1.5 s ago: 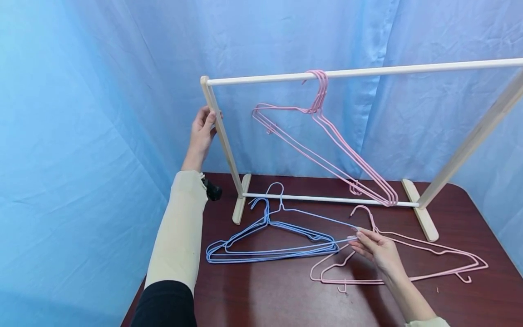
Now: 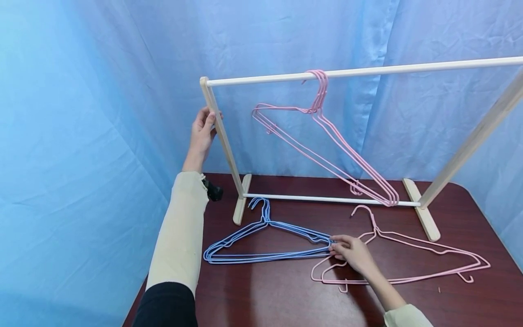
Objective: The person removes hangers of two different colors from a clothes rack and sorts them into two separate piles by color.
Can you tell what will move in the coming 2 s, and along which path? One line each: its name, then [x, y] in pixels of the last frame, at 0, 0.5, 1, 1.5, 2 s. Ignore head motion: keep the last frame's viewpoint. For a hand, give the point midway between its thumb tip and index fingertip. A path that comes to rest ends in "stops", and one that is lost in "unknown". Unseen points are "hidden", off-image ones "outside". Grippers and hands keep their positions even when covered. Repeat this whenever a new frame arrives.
right hand: [335, 241] [347, 232] [367, 215] [400, 202] [401, 201]

